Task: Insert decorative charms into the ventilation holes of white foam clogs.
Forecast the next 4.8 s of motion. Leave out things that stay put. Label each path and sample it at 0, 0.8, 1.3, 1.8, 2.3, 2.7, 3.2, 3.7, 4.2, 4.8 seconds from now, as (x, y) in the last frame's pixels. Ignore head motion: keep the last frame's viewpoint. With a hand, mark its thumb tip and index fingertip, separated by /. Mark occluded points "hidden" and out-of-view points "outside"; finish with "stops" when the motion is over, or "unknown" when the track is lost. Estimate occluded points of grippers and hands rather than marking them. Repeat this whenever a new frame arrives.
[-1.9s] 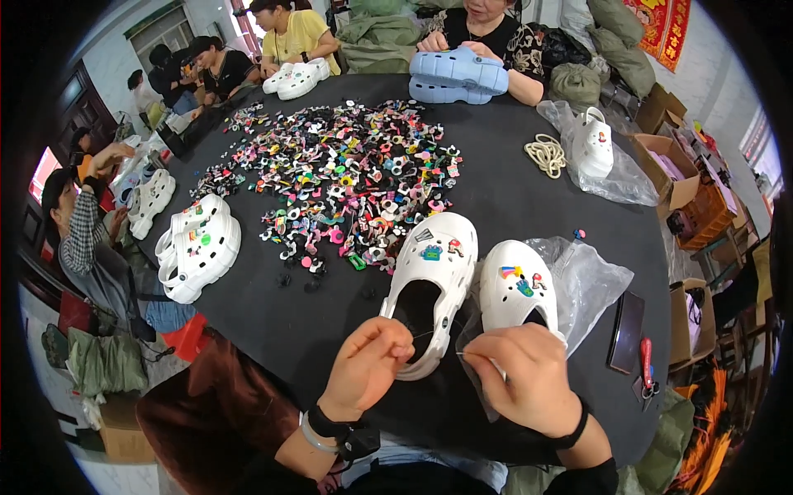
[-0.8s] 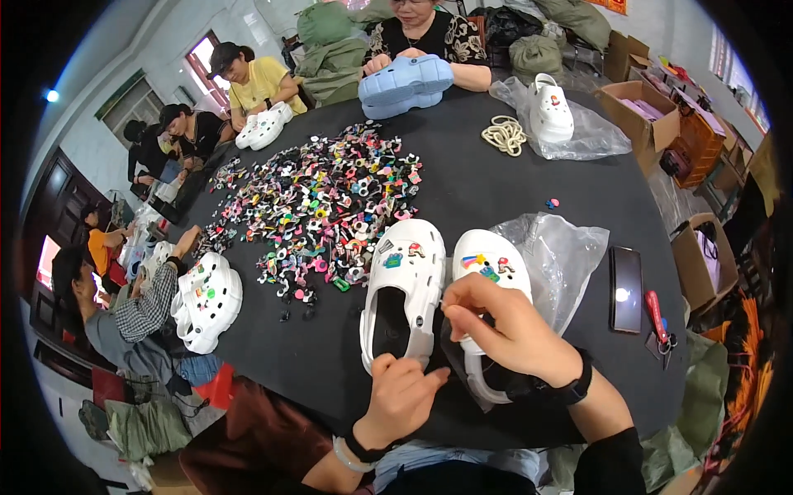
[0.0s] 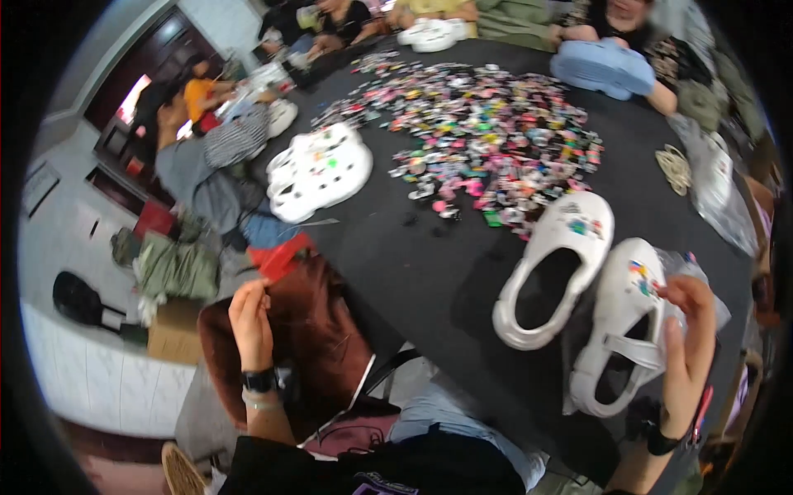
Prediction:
white foam clog with W charm: (555, 266) (555, 266) (555, 266) (559, 263) (566, 309) (566, 317) (566, 324) (566, 323) (571, 328) (563, 345)
white foam clog with rainbow star charm: (622, 324) (622, 324) (622, 324) (624, 322) (640, 329) (644, 327) (641, 318) (637, 306) (637, 310) (619, 298)
black and white paw print charm: hidden hidden hidden hidden hidden hidden hidden hidden (532, 205) (549, 218)
left hand: (256, 286)/(262, 284) (303, 375)/(305, 376) (344, 273)/(341, 260) (550, 336)/(573, 300) (586, 412)/(612, 387) (575, 415)/(599, 385) (538, 227)/(545, 204) (529, 191)/(528, 186) (531, 211)/(532, 197) (543, 222)/(558, 202)
right hand: (670, 319)/(676, 285) (671, 306)/(672, 276) (651, 381)/(664, 350) (634, 355)/(650, 343) (661, 376)/(661, 358) (655, 419)/(670, 399) (613, 375)/(631, 319) (593, 373)/(619, 322) (602, 378)/(619, 327) (604, 372)/(607, 326)

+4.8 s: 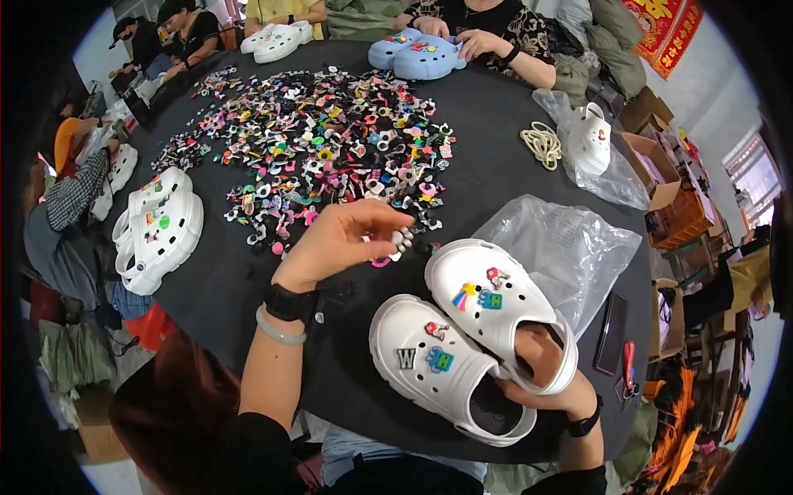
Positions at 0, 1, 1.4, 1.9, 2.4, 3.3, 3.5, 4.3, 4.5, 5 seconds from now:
white foam clog with W charm: (451, 371) (456, 378) (461, 378) (459, 376) (452, 374) (452, 380) (456, 380) (466, 383) (456, 379) (456, 376)
black and white paw print charm: (400, 241) (424, 352) (426, 372) (429, 393) (433, 389) (447, 377) (449, 376) (437, 397) (427, 397) (434, 397)
left hand: (393, 247)/(408, 220) (404, 363)/(427, 336) (411, 381)/(423, 382) (420, 397)/(423, 391) (419, 392)/(422, 386) (429, 374)/(468, 312) (434, 373)/(475, 313) (434, 401)/(455, 344) stops
right hand: (506, 382)/(495, 340) (506, 384)/(497, 336) (508, 384)/(501, 335) (504, 384)/(500, 334) (500, 387)/(497, 332) (492, 386)/(492, 338) (493, 386)/(493, 339) (550, 423)/(574, 384) (466, 438)/(474, 401) (444, 423)/(459, 407)

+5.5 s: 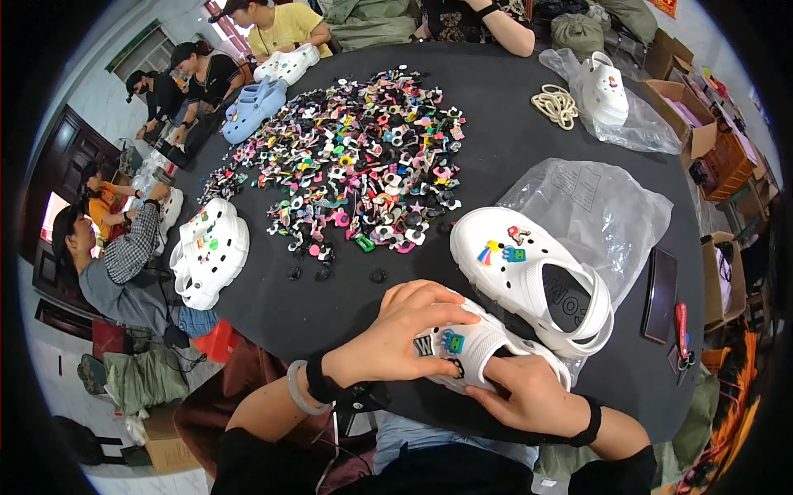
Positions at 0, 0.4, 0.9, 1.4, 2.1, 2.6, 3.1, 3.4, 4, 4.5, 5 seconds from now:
white foam clog with W charm: (488, 351) (490, 345) (473, 343) (471, 342) (469, 338) (467, 345) (470, 358) stops
small dark and white shoe charm: hidden hidden hidden hidden (357, 201) (406, 216) (490, 228) (498, 260) (529, 244) (516, 256) (526, 249)
left hand: (453, 372)/(474, 320) (453, 367)/(469, 316) (369, 224)/(370, 210) (381, 219)/(379, 207) (346, 193)/(349, 194) (390, 199)/(400, 210) (496, 235)/(497, 227) (497, 257)/(497, 249) (528, 238)/(530, 233) (520, 254)/(522, 246) (520, 253)/(521, 245)
right hand: (474, 394)/(490, 385) (468, 392)/(479, 376) (470, 401)/(487, 388) (468, 402)/(482, 387) (468, 403)/(484, 385) (489, 432)/(488, 398) (542, 333)/(521, 270) (521, 334)/(515, 264) (519, 345)/(518, 268) (503, 349)/(508, 270) (501, 340)/(506, 269)

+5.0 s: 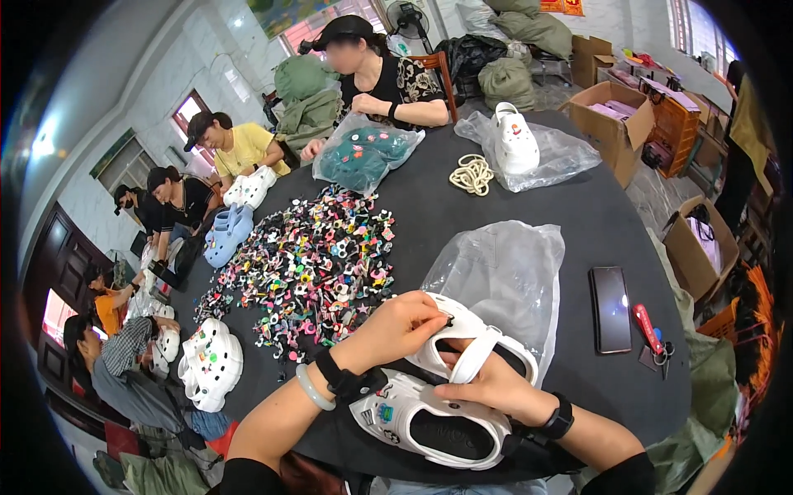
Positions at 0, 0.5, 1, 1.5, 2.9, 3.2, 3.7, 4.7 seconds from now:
left hand: (442, 326)/(444, 319) (443, 324)/(451, 313) (451, 325)/(457, 316) (451, 328)/(471, 315) (487, 331)/(471, 318) (466, 332)/(460, 317) (457, 324)/(442, 321) (415, 351)/(422, 329)
right hand: (435, 400)/(436, 342) (449, 393)/(446, 341) (453, 399)/(448, 336) (473, 368)/(468, 320) (474, 351)/(471, 328) (463, 353)/(461, 337) (455, 337)/(449, 331) (429, 387)/(414, 354)

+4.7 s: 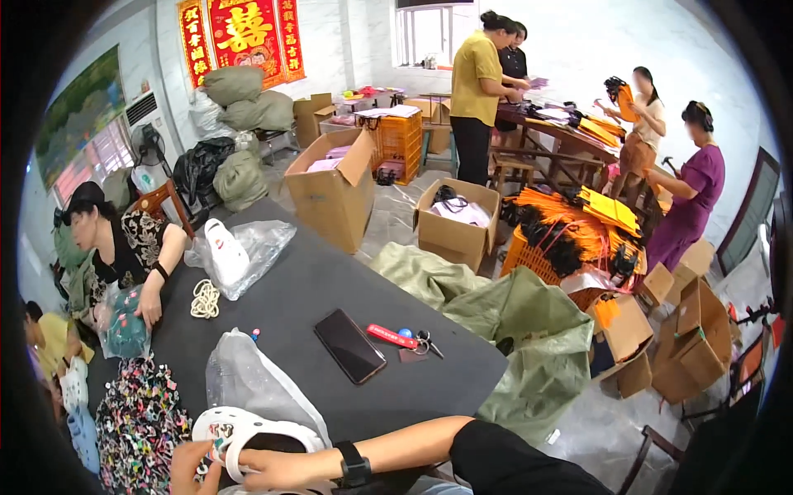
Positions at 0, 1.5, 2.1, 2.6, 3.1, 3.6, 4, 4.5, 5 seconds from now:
white foam clog with rainbow star charm: (254, 443) (248, 442) (231, 444) (250, 444) outside outside outside stops
empty clear plastic slipper bag: (263, 386) (263, 386) (263, 386) (263, 386) (269, 406) (273, 406) (269, 410) stops
left hand: (216, 465)/(210, 448) outside/(244, 487) outside/(278, 479) (276, 487)/(272, 486) outside unknown
right hand: (246, 484)/(223, 468) (296, 494)/(264, 478) (287, 458)/(274, 444) (289, 334)/(284, 302) (294, 344)/(294, 340) (291, 345)/(292, 340) (288, 351)/(291, 346) stops

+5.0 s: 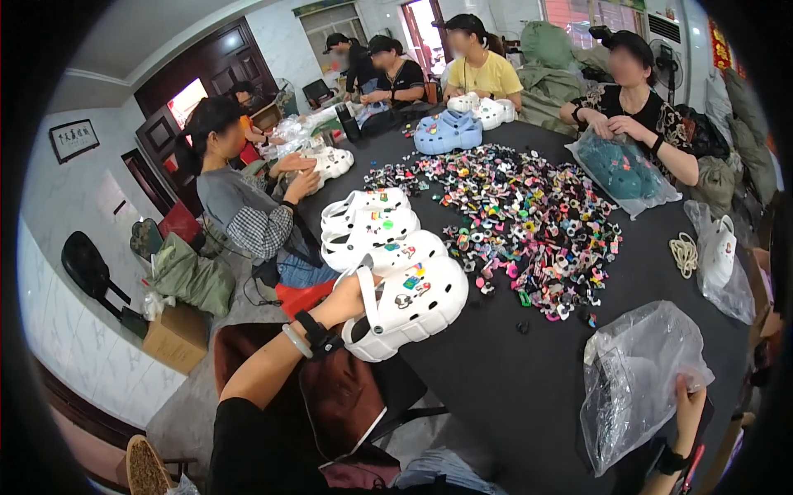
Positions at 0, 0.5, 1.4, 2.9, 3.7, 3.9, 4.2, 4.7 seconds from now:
white foam clog with W charm: (396, 257) (392, 226) stops
white foam clog with rainbow star charm: (406, 307) (404, 266) (418, 252) stops
empty clear plastic slipper bag: (644, 377) (642, 379) (639, 368) (528, 418) (552, 381) (561, 384) (577, 396) (600, 414)
left hand: (383, 298)/(389, 285) (386, 244)/(389, 242) (428, 347)/(434, 322) (368, 371)/(407, 365) (477, 367)/(470, 323) (478, 379)/(469, 329) (484, 384)/(475, 326) (491, 430)/(514, 388)
right hand: (683, 377)/(686, 372) (679, 378)/(679, 375) (687, 404)/(674, 391) (679, 387)/(667, 385) (623, 412)/(624, 401) (639, 420)/(638, 414) (649, 438)/(662, 418) (653, 402)/(664, 376)

